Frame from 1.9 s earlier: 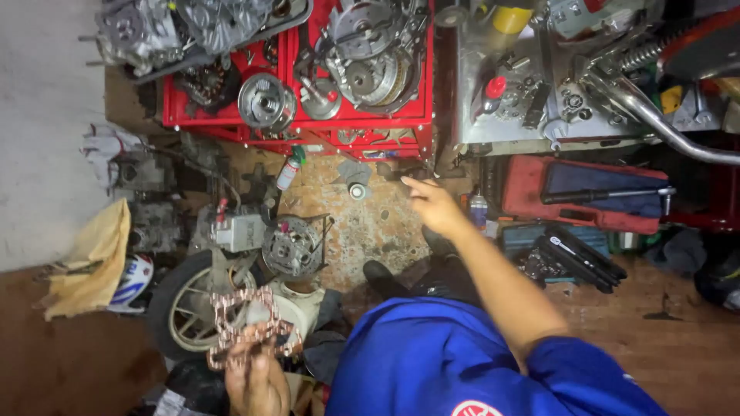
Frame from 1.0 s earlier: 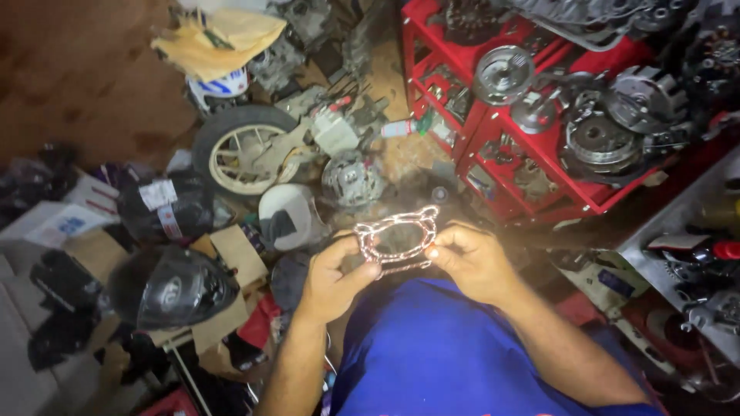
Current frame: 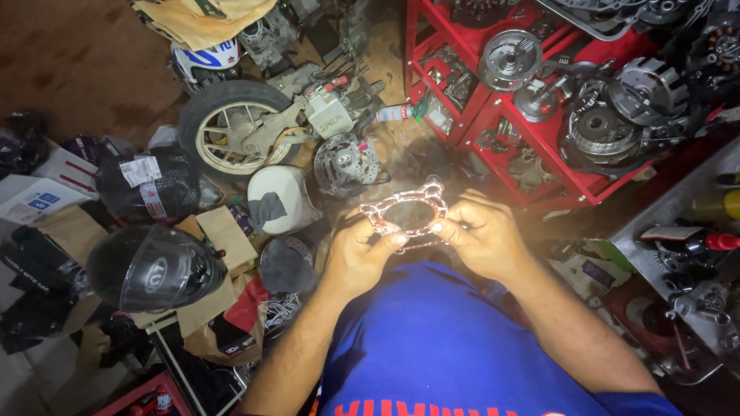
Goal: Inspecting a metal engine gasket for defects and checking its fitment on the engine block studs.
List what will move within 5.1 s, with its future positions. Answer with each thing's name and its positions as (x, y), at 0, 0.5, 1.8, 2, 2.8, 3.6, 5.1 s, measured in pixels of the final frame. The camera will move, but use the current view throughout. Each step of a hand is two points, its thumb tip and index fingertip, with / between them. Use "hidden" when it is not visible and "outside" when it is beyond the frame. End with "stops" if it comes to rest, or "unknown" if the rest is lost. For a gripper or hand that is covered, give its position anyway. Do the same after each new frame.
copper cylinder head gasket: (408, 217) (415, 209) (443, 208) (433, 204) (430, 210) (419, 211) (289, 150)
left hand: (405, 234)/(394, 238) (412, 228)/(404, 238) (435, 236)/(416, 230) (428, 229)/(420, 239) (409, 222)/(403, 241) (390, 202)/(383, 224) (281, 135)/(285, 142)
right hand: (433, 223)/(447, 231) (434, 221)/(447, 229) (438, 222)/(438, 230) (435, 222)/(436, 218) (450, 216)/(459, 207) (443, 201)/(457, 201) (293, 133)/(301, 135)

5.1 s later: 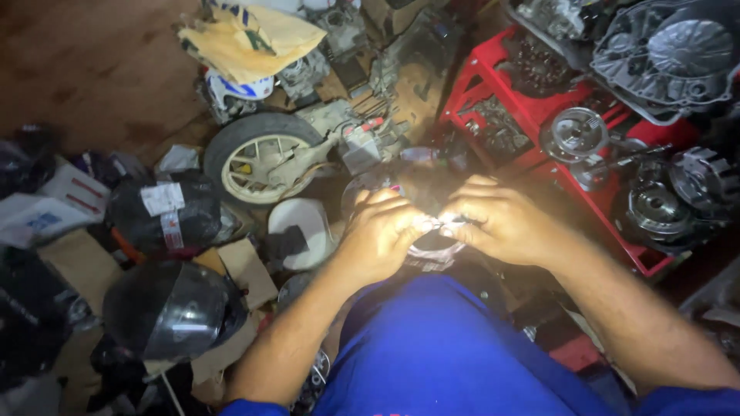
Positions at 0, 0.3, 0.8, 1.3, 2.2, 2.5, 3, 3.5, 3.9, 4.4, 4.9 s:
copper cylinder head gasket: (434, 242) (456, 237) (525, 274) (547, 327) (473, 377) (475, 399) (490, 375) (543, 316) (552, 305) (483, 263) (467, 271)
left hand: (429, 227)/(423, 230) (441, 231)/(433, 232) (514, 270)/(492, 280) (552, 317)/(520, 331) outside outside (482, 414)/outside (555, 378)/(541, 378) (570, 359)/(549, 358) (510, 318)/(513, 331) (472, 310)/(469, 300)
right hand: (443, 226)/(447, 226) (458, 217)/(462, 220) (530, 258)/(531, 257) (540, 292)/(544, 286) (489, 324)/(497, 331) (493, 351)/(498, 344) (515, 372)/(529, 371) (573, 308)/(582, 309) (587, 282)/(596, 289) (515, 298)/(525, 295) (492, 316)/(508, 334)

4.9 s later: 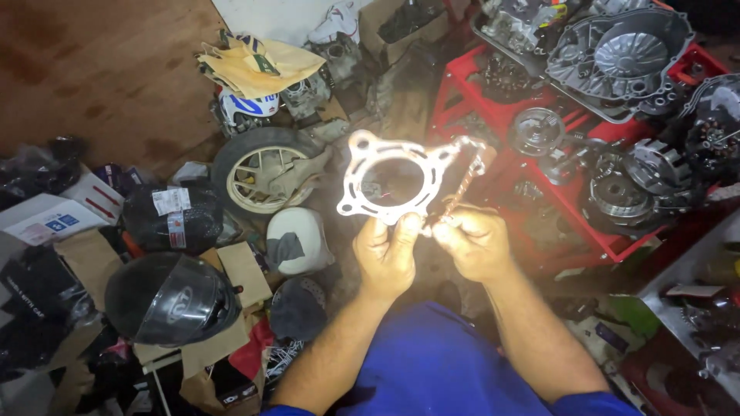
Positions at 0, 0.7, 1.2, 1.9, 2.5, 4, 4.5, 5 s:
copper cylinder head gasket: (407, 183) (426, 186) (462, 164) (467, 179) (476, 165) (520, 163) (514, 159) (520, 163)
left hand: (410, 214)/(410, 208) (423, 201)/(418, 196) (470, 201)/(450, 218) (471, 210)/(441, 230) (448, 209)/(441, 220) (478, 192)/(474, 210) (503, 211)/(498, 211) (518, 216)/(508, 220)
right hand: (429, 222)/(444, 239) (444, 200)/(454, 206) (495, 175)/(499, 188) (518, 168)/(504, 192) (502, 183)/(505, 191) (512, 203)/(522, 216) (529, 205)/(539, 213) (555, 198)/(556, 209)

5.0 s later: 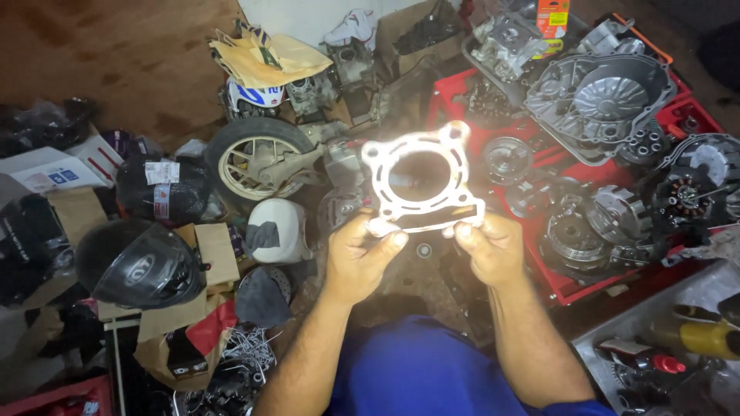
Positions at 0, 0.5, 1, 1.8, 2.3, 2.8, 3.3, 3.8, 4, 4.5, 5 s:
copper cylinder head gasket: (422, 181) (420, 187) (396, 185) (377, 175) (386, 181) (387, 170) (398, 175) (390, 175) (392, 193) (415, 215) (415, 216)
left hand: (403, 232)/(396, 234) (402, 238)/(399, 246) (372, 233)/(379, 245) (366, 205)/(366, 214) (370, 207)/(381, 200) (374, 204)/(381, 197) (391, 211)/(385, 221) (373, 207)/(365, 214) (365, 213)/(356, 225) (384, 224)/(366, 240) (381, 226)/(365, 245)
right hand: (456, 222)/(457, 233) (413, 225)/(422, 227) (453, 205)/(441, 216) (405, 213)/(420, 202) (379, 214)/(385, 210) (384, 214)/(391, 221) (411, 209)/(413, 230) (410, 214)/(406, 225) (430, 226)/(438, 210) (407, 238)/(416, 230) (416, 234)/(417, 237)

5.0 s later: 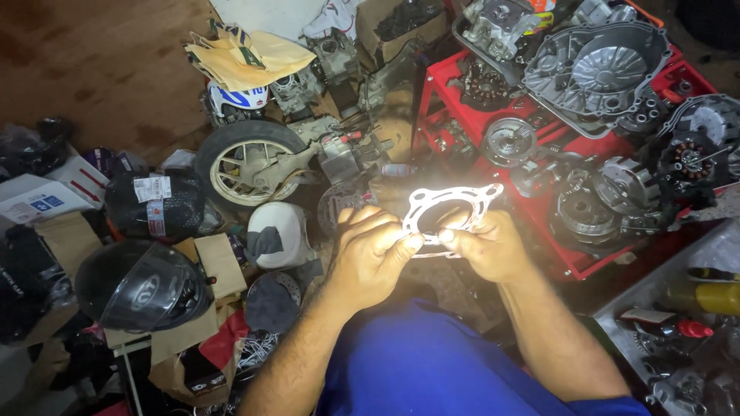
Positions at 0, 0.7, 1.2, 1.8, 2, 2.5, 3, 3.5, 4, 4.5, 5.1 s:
copper cylinder head gasket: (445, 220) (442, 213) (458, 211) (481, 228) (484, 235) (437, 241) (378, 249) (379, 235) (438, 213) (495, 216) (463, 188)
left hand: (419, 236)/(401, 257) (432, 240)/(405, 241) (440, 226)/(423, 252) (459, 243)/(449, 270) (465, 246)/(447, 276) (426, 251)/(399, 257) (344, 237)/(335, 260) (360, 236)/(344, 242) (427, 212)/(397, 217) (494, 203)/(472, 212) (460, 177)/(439, 186)
right hand: (443, 236)/(444, 239) (434, 237)/(441, 238) (468, 212)/(483, 219) (509, 210)/(515, 236) (502, 218)/(511, 230) (461, 227)/(470, 242) (433, 244)/(419, 250) (401, 243)/(400, 239) (456, 213)/(456, 219) (516, 207)/(514, 215) (475, 188)/(475, 188)

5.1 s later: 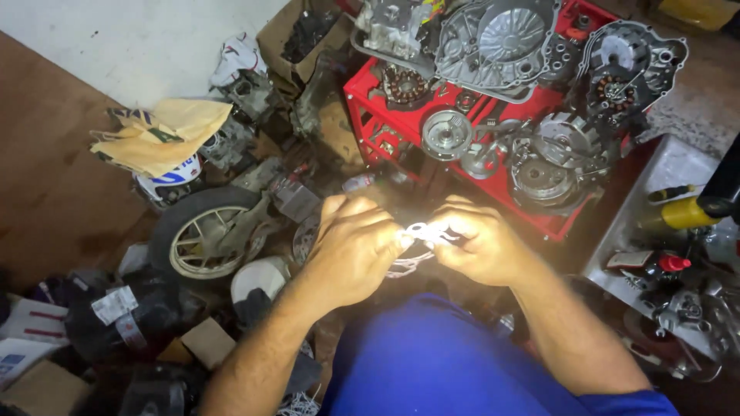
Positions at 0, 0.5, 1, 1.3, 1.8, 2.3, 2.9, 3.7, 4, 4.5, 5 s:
copper cylinder head gasket: (416, 246) (389, 258) (388, 245) (402, 245) (405, 230) (411, 244) (419, 227) (428, 219) (433, 212) (434, 208) (417, 205)
left hand: (408, 242)/(392, 254) (387, 244)/(369, 259) (377, 239)/(375, 240) (393, 234)/(383, 241) (384, 215)/(379, 226) (389, 242)/(364, 266) (399, 247)/(383, 262) (414, 240)/(394, 254) (416, 232)/(393, 252) (420, 239)/(396, 252) (414, 241)/(400, 255)
right hand: (428, 238)/(428, 239) (401, 232)/(398, 234) (408, 240)/(417, 242) (432, 230)/(428, 242) (436, 223)/(438, 228) (445, 210)/(446, 218) (457, 228)/(460, 241) (463, 213)/(464, 229) (465, 229)/(473, 235) (479, 218)/(487, 236) (477, 221)/(483, 231)

